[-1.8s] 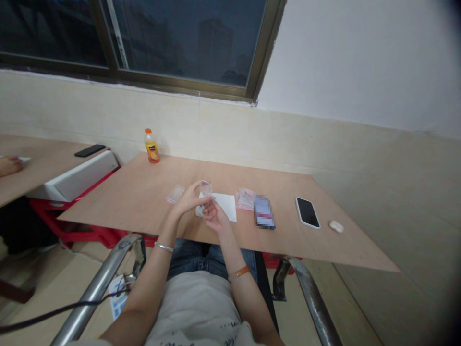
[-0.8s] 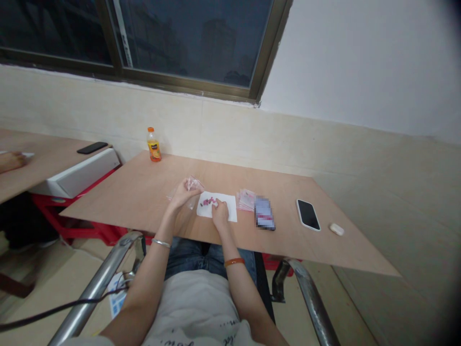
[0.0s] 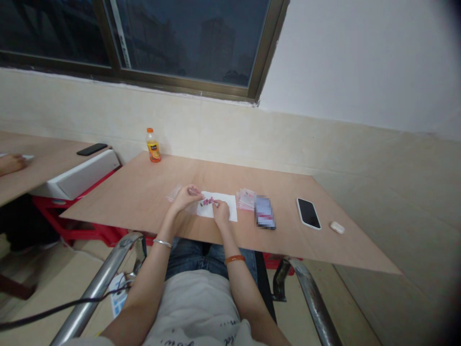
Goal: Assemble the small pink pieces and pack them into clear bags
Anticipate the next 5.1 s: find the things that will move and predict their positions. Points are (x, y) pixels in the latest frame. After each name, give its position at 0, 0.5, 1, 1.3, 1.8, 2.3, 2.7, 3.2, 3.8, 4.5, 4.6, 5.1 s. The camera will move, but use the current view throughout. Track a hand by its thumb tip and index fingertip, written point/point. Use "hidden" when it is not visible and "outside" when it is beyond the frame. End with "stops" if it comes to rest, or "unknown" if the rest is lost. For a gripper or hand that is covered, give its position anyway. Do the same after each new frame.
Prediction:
small clear plastic bag: (194, 194) (195, 195) (197, 200) (199, 202) (200, 204) (200, 207) (203, 195) (205, 190) (204, 192) (198, 189) (198, 189) (197, 193)
left hand: (205, 198)/(200, 196) (205, 198)/(199, 194) (207, 204)/(204, 194) (209, 204)/(207, 195) (209, 205)/(207, 194) (210, 205)/(206, 191) (211, 199)/(206, 191) (210, 197)/(203, 184) (210, 199)/(204, 185) (205, 197)/(201, 181) (204, 197)/(201, 182) (205, 200)/(202, 186)
right hand: (214, 203)/(213, 202) (214, 204)/(213, 204) (212, 196)/(212, 196) (207, 195)/(203, 197) (206, 202)/(201, 201) (209, 198)/(207, 202) (208, 192)/(206, 196) (209, 185)/(208, 191) (216, 188)/(216, 185) (212, 202)/(210, 203) (212, 202)/(210, 203) (225, 195)/(224, 195)

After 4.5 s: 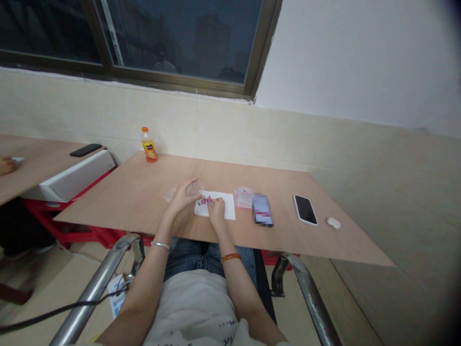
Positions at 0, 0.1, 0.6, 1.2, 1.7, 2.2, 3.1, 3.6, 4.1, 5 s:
right hand: (210, 202)/(208, 202) (210, 201)/(208, 202) (222, 194)/(221, 194) (212, 192)/(211, 185) (214, 204)/(210, 204) (213, 200)/(212, 197) (218, 189)/(217, 189) (206, 192)/(205, 190) (208, 201)/(206, 199) (207, 202)/(205, 202)

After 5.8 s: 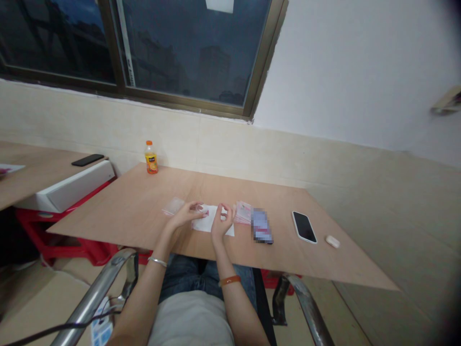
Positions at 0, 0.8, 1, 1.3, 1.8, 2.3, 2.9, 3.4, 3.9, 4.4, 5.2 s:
left hand: (205, 215)/(204, 205) (204, 214)/(203, 204) (203, 210)/(202, 202) (203, 205)/(203, 204) (203, 213)/(202, 203) (204, 218)/(206, 208) (204, 218)/(205, 208) (201, 214)/(201, 204) (201, 213)/(201, 203) (203, 217)/(203, 207) (202, 212)/(201, 203)
right hand: (222, 208)/(221, 206) (204, 218)/(202, 217) (204, 220)/(201, 217) (202, 219)/(199, 217) (204, 217)/(201, 218) (211, 207)/(209, 207) (210, 210)/(208, 208) (204, 219)/(203, 213) (206, 219)/(203, 214) (209, 207)/(208, 207) (201, 221)/(198, 217)

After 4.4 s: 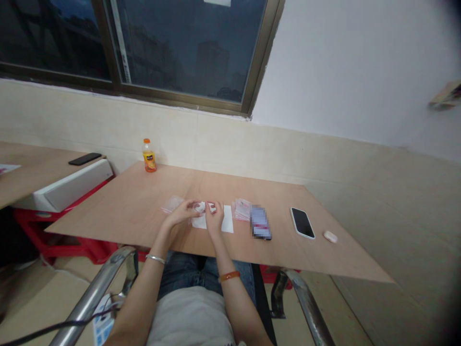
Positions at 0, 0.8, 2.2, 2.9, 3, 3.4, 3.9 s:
left hand: (201, 214)/(202, 204) (201, 209)/(200, 201) (194, 197)/(201, 200) (198, 201)/(202, 200) (199, 200)/(204, 201) (207, 218)/(209, 219) (205, 216)/(209, 216)
right hand: (208, 204)/(207, 205) (200, 218)/(197, 215) (211, 206)/(209, 206) (205, 203)/(203, 204) (204, 204)/(202, 205) (212, 199)/(210, 201) (210, 201)/(208, 201)

